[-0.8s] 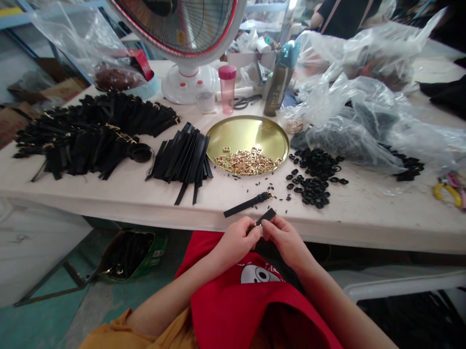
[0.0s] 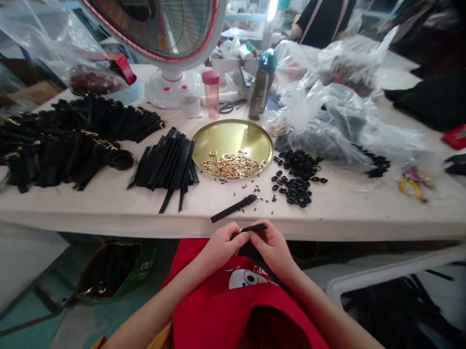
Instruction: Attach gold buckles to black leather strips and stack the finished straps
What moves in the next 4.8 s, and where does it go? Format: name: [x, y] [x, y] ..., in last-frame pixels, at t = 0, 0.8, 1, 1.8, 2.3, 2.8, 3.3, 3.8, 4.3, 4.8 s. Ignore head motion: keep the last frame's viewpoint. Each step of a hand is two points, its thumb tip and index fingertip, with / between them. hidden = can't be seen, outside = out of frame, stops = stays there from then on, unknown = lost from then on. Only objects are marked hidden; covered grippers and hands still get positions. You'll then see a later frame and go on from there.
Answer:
black leather strap: [252, 229] [255, 221] [256, 218] [251, 229] [249, 224] [252, 217] [248, 240] [243, 238] [244, 236] [247, 244]
gold buckle: [241, 230] hidden hidden hidden hidden [244, 218] [254, 239] [260, 229] [258, 233] hidden
small black keeper loop: hidden hidden [312, 195] [264, 221] [253, 221] [249, 220] [255, 244] [246, 238] hidden hidden
left hand: [247, 235]/[238, 243] [255, 225]/[257, 227] [254, 221]/[256, 226] [253, 230]/[256, 237] [249, 226]/[252, 232] [245, 226]/[246, 217] [249, 239]/[244, 237] [244, 245]/[243, 242] [243, 242]/[244, 238] [248, 248]/[246, 248]
right hand: [248, 234]/[252, 233] [299, 211]/[296, 209] [314, 199]/[309, 197] [267, 221]/[266, 221] [258, 222]/[259, 222] [263, 218]/[256, 226] [256, 238]/[252, 243] [251, 230]/[257, 224] [247, 235]/[250, 233] [251, 247]/[251, 246]

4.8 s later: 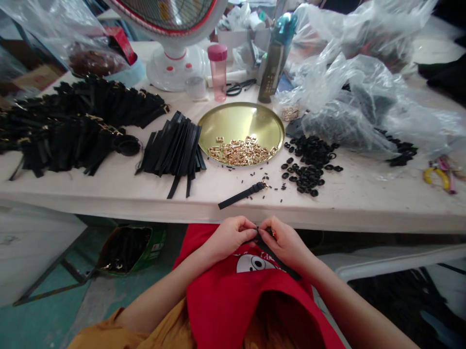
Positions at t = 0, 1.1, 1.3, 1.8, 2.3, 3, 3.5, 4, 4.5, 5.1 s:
black leather strap: [258, 230] [258, 221] [258, 221] [254, 193] [240, 193] stops
gold buckle: hidden [276, 220] [274, 223] [268, 202] [263, 185] stops
black leather strap: hidden hidden hidden hidden [175, 136] [255, 174] [268, 208] [257, 201] [245, 203] [255, 230]
small black keeper loop: hidden hidden hidden hidden hidden hidden hidden hidden [320, 190] [310, 194]
left hand: [258, 234]/[256, 234] [261, 225]/[258, 226] [262, 228]/[260, 232] [257, 199]/[256, 204] [196, 150]/[192, 148] [225, 180]/[236, 170] [246, 218]/[243, 209] [245, 195]/[243, 193] [255, 194]/[258, 196] [270, 219]/[276, 218]
right hand: [261, 233]/[261, 233] [265, 215]/[259, 209] [263, 218]/[256, 213] [266, 191]/[259, 188] [258, 187]/[261, 174] [292, 186]/[281, 177] [304, 198]/[300, 193] [285, 211]/[283, 212] [320, 191]/[320, 189] [311, 194]/[310, 192]

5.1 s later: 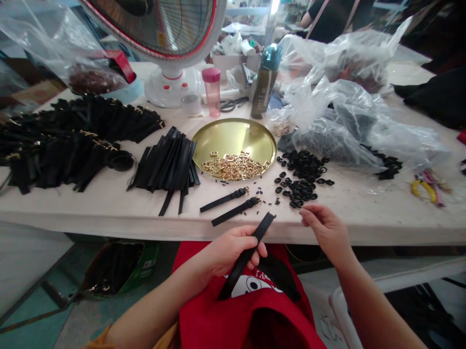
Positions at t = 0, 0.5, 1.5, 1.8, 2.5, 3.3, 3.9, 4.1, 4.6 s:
black leather strap: [246, 255] [250, 224] [251, 251] [251, 225] [217, 192] [226, 242] [230, 232] [230, 232] [240, 235]
small black keeper loop: [301, 211] [270, 216] [263, 245] [246, 228] hidden hidden hidden hidden hidden
gold buckle: hidden hidden hidden hidden [244, 168] [243, 230] [244, 235] [242, 238] [251, 225]
left hand: [261, 243]/[267, 241] [252, 227]/[254, 235] [253, 252]/[256, 251] [245, 234]/[247, 213] [223, 190]/[223, 199] [245, 233]/[239, 238] [244, 232]/[244, 236] [243, 232]/[243, 236] [241, 241]/[243, 246]
right hand: [302, 212]/[301, 209] [274, 217]/[270, 210] [268, 242]/[264, 236] [250, 229]/[246, 228] [241, 169]/[248, 175] [251, 239]/[246, 241] [247, 236]/[246, 234] [245, 235]/[245, 229] [254, 227]/[253, 221]

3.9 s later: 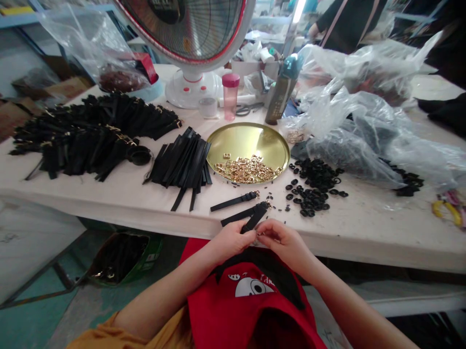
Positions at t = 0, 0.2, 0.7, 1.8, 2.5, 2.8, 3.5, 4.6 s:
black leather strap: [244, 232] [244, 232] [254, 236] [261, 240] [266, 241] [265, 238] [274, 245] [274, 223]
gold buckle: [257, 237] [256, 239] [265, 227] [257, 246] [259, 241] [259, 242] [265, 242] hidden
left hand: [258, 233]/[257, 238] [258, 233]/[256, 237] [255, 241]/[256, 246] [258, 246]/[254, 255] [260, 244]/[257, 257] [259, 241]/[256, 253] [273, 250]/[262, 253] [277, 226]/[276, 235]
right hand: [260, 238]/[259, 236] [259, 236]/[259, 231] [268, 230]/[267, 223] [262, 244]/[261, 245] [264, 245]/[266, 246] [263, 242]/[264, 243] [273, 250]/[273, 246] [292, 222]/[292, 221]

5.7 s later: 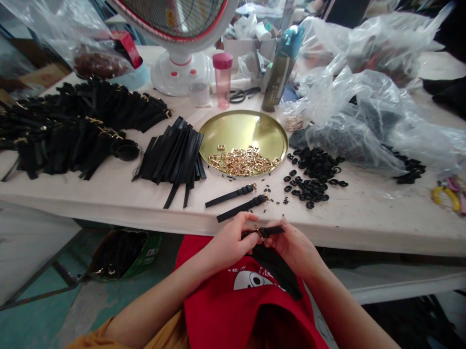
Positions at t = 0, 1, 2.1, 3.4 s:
black leather strap: [262, 232] [258, 255] [257, 259] [263, 266]
gold buckle: [258, 233] hidden [279, 253] hidden
small black keeper loop: [265, 233] [270, 250] hidden hidden
left hand: [257, 237]/[259, 223] [257, 266]/[254, 259] [259, 260]/[264, 257] [270, 280]/[261, 291]
right hand: [278, 222]/[268, 231] [275, 242]/[277, 249] [263, 253]/[265, 257] [269, 261]/[272, 263]

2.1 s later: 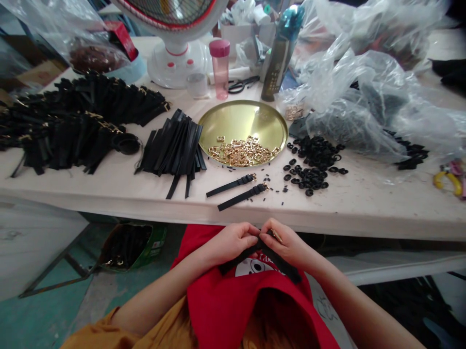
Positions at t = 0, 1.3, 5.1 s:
left hand: [257, 241]/[262, 239] [266, 257]/[258, 267] [281, 232]/[275, 239]
right hand: [261, 235]/[263, 238] [267, 241]/[270, 243] [273, 219]/[262, 210]

